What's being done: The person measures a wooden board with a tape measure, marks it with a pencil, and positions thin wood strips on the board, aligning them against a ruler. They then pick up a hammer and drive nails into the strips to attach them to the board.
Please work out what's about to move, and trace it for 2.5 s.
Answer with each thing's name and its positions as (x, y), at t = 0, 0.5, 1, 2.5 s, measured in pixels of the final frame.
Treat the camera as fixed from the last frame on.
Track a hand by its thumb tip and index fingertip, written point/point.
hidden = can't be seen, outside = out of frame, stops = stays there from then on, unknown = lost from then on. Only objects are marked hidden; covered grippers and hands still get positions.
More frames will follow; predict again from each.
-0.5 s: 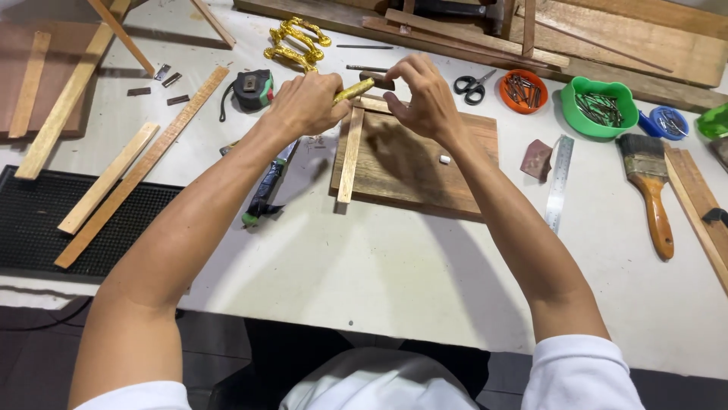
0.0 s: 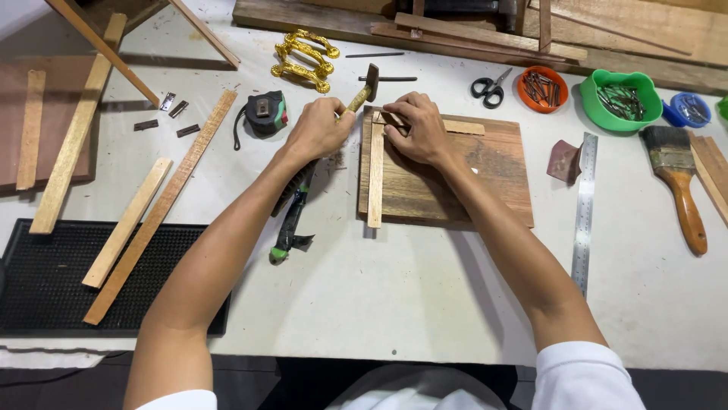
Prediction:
left hand: (348, 116)/(346, 124) (351, 123)/(348, 130) (346, 118)/(341, 124) (343, 103)/(334, 102)
right hand: (389, 130)/(388, 111) (385, 127)/(387, 118) (395, 127)/(388, 117) (383, 116)/(379, 104)

